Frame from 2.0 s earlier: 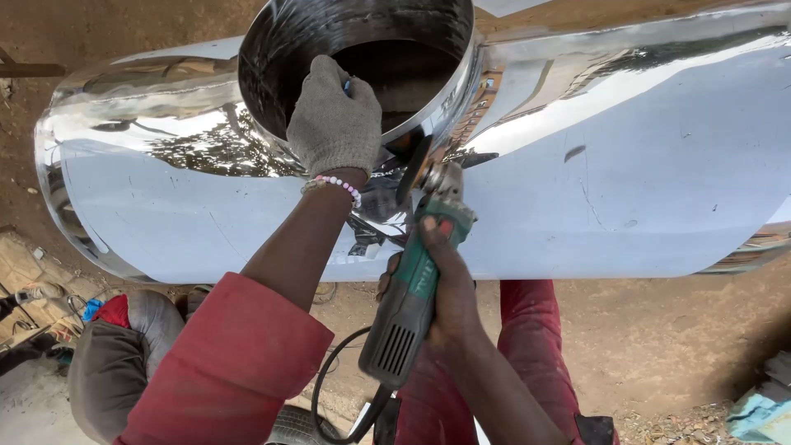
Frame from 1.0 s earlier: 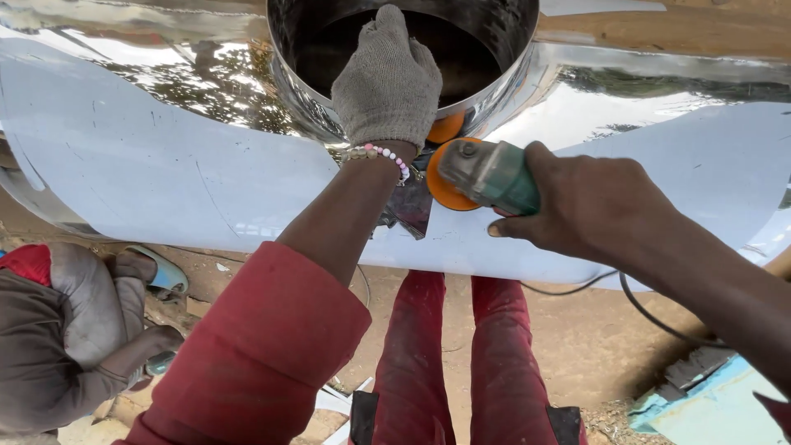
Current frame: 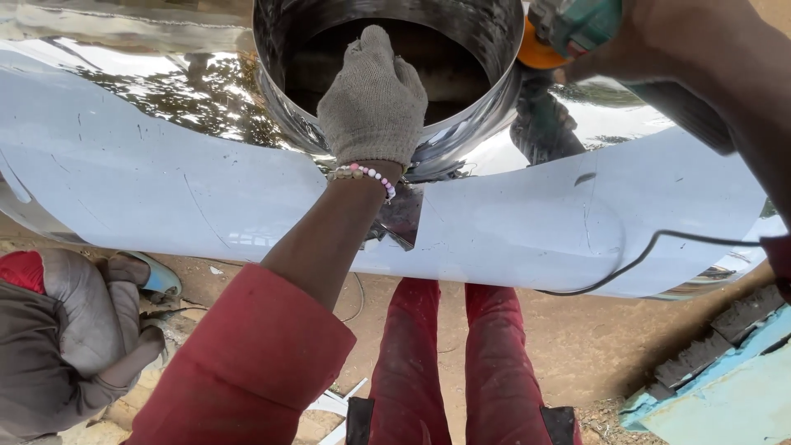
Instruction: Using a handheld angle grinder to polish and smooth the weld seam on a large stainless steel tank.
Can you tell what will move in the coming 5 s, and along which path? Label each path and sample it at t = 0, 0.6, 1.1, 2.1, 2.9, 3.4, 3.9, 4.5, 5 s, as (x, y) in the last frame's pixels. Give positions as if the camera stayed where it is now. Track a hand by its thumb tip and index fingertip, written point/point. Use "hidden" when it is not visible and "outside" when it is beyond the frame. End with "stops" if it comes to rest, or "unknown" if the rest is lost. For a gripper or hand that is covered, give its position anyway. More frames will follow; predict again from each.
green and grey angle grinder: (589, 86) (591, 61) (566, 38) (535, 173) (548, 125) (514, 254) (580, 329) (583, 360) (570, 334)
large stainless steel tank: (389, 142) (394, 138) (395, 132) (430, 139) (440, 138) (445, 142) (421, 154) (415, 152) (435, 159)
left hand: (398, 59)/(388, 65) (386, 54)/(380, 60) (377, 53)/(369, 55) (361, 44)/(355, 49) (349, 43)/(346, 45) (354, 54)/(345, 46) (422, 100)/(385, 111) (386, 127)/(378, 140) (414, 179)/(413, 173)

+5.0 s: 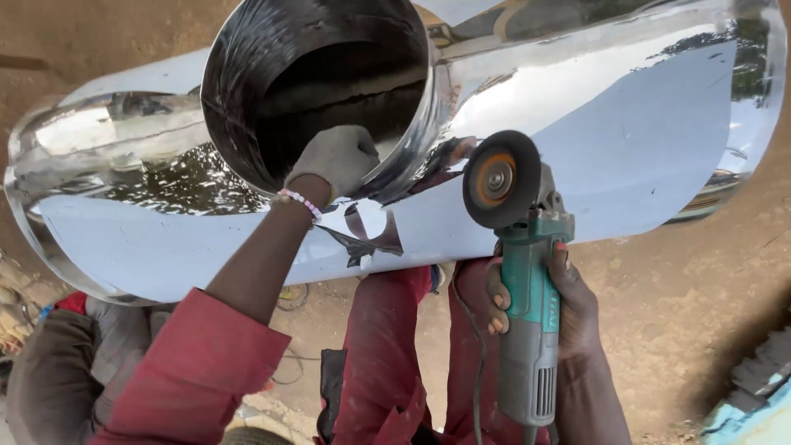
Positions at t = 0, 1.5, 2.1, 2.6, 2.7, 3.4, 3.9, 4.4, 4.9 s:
green and grey angle grinder: (528, 278) (467, 32) (484, 90) (473, 45) (478, 70) (509, 167) (481, 145) (477, 175) (500, 138)
large stainless steel tank: (389, 142) (385, 131) (397, 123) (401, 128) (399, 130) (393, 149) (389, 152) (393, 162) (394, 153)
left hand: (371, 162)/(374, 160) (350, 145)/(353, 142) (346, 142)/(349, 139) (346, 142)/(348, 136) (346, 140)/(349, 135) (350, 134)/(353, 128) stops
right hand: (559, 253)/(494, 259) (465, 82)/(497, 29) (486, 126)/(510, 79) (466, 90)/(502, 49) (474, 113)/(507, 70) (466, 193)/(506, 164) (488, 89)/(457, 114) (484, 134)/(456, 144) (491, 77)/(470, 106)

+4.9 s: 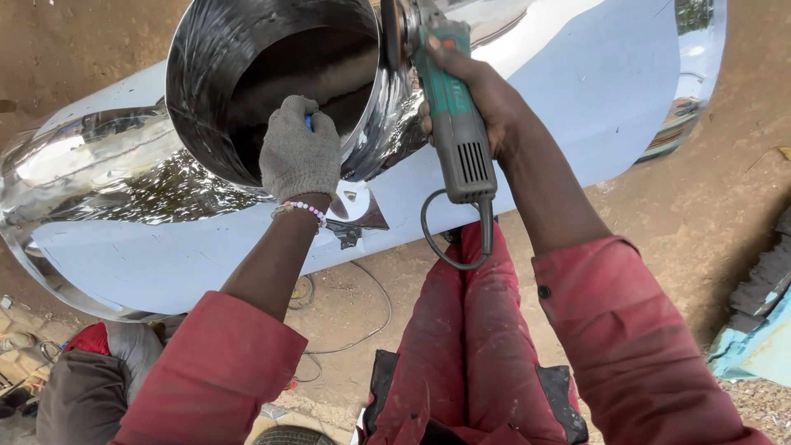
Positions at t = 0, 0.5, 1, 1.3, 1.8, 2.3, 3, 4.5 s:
green and grey angle grinder: (452, 101) (448, 111) (432, 135) (437, 186) (538, 107) (452, 124) (452, 114) (455, 78)
large stainless steel tank: (358, 133) (352, 122) (364, 114) (365, 114) (326, 117) (318, 128) (319, 129) (325, 126)
left hand: (312, 118)/(318, 113) (312, 118)/(314, 114) (308, 122)/(311, 117) (310, 120)/(311, 114) (323, 117)/(325, 114) (339, 107)/(335, 109) (335, 111)/(333, 115) (327, 113)/(326, 113)
right hand: (430, 42)/(421, 75) (432, 61)/(420, 102) (430, 83)/(413, 126) (433, 132)/(416, 174) (491, 132)/(525, 90) (449, 168)/(493, 113) (446, 162)/(492, 114) (449, 119)/(495, 65)

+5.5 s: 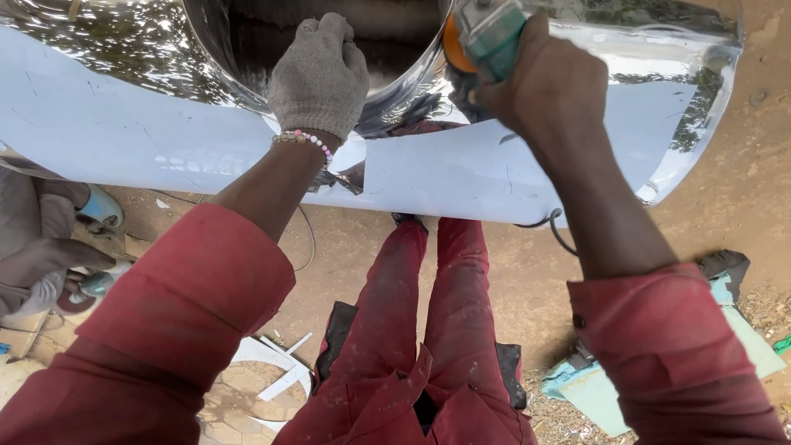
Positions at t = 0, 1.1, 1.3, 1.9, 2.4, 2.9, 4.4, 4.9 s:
green and grey angle grinder: (494, 42) (462, 103) (494, 51) (416, 165) (447, 161) (457, 131) (523, 236) (530, 242)
large stainless steel tank: (358, 80) (341, 88) (349, 85) (349, 79) (371, 64) (392, 56) (363, 75) (365, 67)
left hand: (348, 49)/(347, 43) (344, 41)/(344, 46) (345, 42)/(346, 48) (341, 53)/(340, 47) (336, 46)/(338, 44) (328, 46)/(333, 41) (372, 93)/(369, 92) (424, 79)/(412, 80)
right hand: (471, 93)/(533, 49) (453, 151)/(506, 105) (471, 101)/(529, 57) (403, 206)/(447, 174) (459, 120)/(433, 144) (473, 88)/(437, 115) (535, 211)/(496, 217) (535, 220)/(515, 221)

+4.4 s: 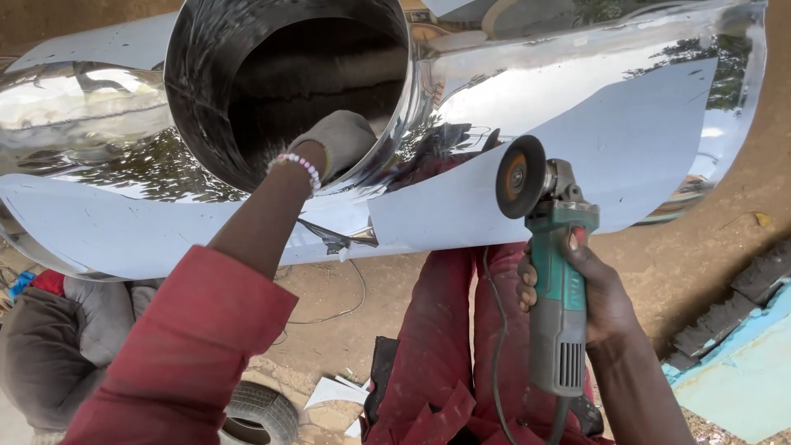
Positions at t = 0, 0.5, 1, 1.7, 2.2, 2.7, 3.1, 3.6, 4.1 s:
green and grey angle grinder: (556, 266) (565, 272) (580, 282) (578, 263) (613, 178) (525, 152) (501, 105) (502, 127) (495, 106)
large stainless steel tank: (365, 133) (365, 125) (370, 123) (379, 114) (389, 127) (387, 128) (383, 131) (388, 132) (390, 131)
left hand: (375, 149)/(374, 146) (423, 122)/(414, 123) (411, 132)/(403, 136) (426, 145)/(427, 158) (389, 208)/(407, 200) (378, 212)/(377, 198) (379, 212)/(379, 201) stops
right hand: (562, 238)/(524, 248) (563, 249)/(544, 250) (581, 261)/(551, 258) (582, 261)/(547, 242) (564, 200)/(612, 170) (510, 192)/(555, 161) (487, 142)/(527, 111) (504, 164)/(532, 129) (490, 144)/(523, 104)

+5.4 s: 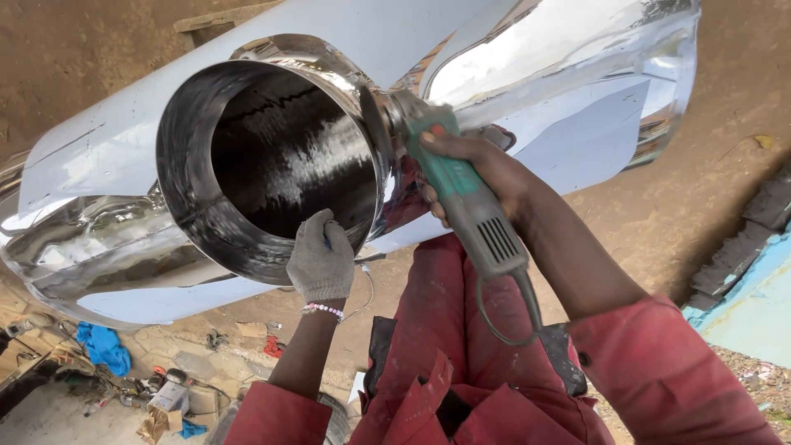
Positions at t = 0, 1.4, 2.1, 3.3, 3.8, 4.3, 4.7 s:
green and grey angle grinder: (455, 183) (449, 272) (437, 242) (401, 112) (474, 178) (456, 159) (498, 226)
large stainless steel tank: (346, 151) (356, 160) (367, 158) (366, 142) (359, 135) (356, 131) (339, 136)
right hand: (417, 133)/(420, 176) (426, 235)/(420, 256) (413, 215)/(411, 230) (358, 68)/(368, 108) (428, 137)/(440, 179) (416, 121)/(428, 158) (509, 192)/(467, 225)

